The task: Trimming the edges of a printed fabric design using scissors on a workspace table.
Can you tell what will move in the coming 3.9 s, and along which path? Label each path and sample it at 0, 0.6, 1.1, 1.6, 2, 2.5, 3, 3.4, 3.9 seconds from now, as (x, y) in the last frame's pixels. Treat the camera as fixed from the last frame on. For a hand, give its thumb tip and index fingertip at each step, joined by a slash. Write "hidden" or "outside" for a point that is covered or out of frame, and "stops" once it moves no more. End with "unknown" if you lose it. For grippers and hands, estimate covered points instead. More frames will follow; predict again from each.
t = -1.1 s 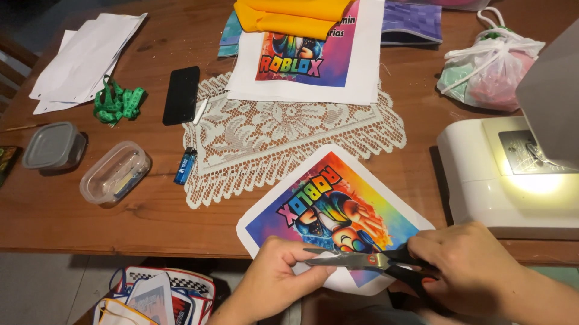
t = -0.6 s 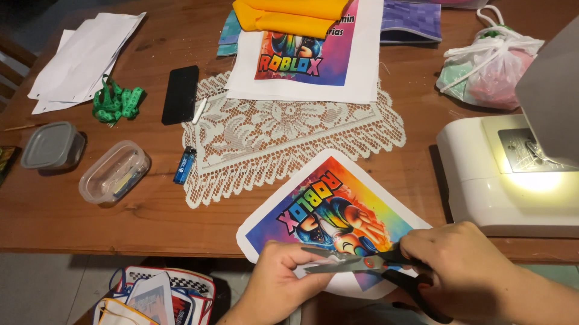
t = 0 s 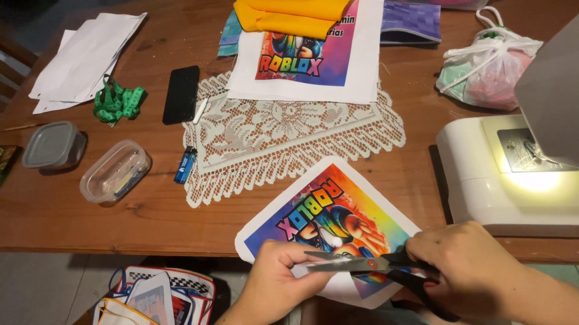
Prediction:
scissors with black and red handles: (375, 265) (377, 269) (381, 269) (411, 285) (442, 281) (441, 291) (496, 283) (429, 267) (221, 206)
Roblox printed fabric with rounded corners: (329, 230) (329, 237) (331, 239) (335, 240) (226, 282) (273, 205) (314, 181) (336, 173) (336, 173)
left hand: (332, 270)/(339, 267) (338, 276)/(341, 272) (344, 279)/(333, 285) (333, 277)/(331, 277) (296, 196)/(294, 199) (334, 171)/(324, 145) (299, 200)/(306, 188) (418, 287)/(400, 225) (235, 205)/(235, 197)
right hand: (401, 289)/(429, 271) (427, 280)/(431, 269) (401, 290)/(434, 273) (432, 286)/(431, 286) (466, 302)/(447, 278) (472, 286)/(456, 282) (525, 310)/(492, 293) (419, 303)/(434, 280) (374, 324)/(371, 318)

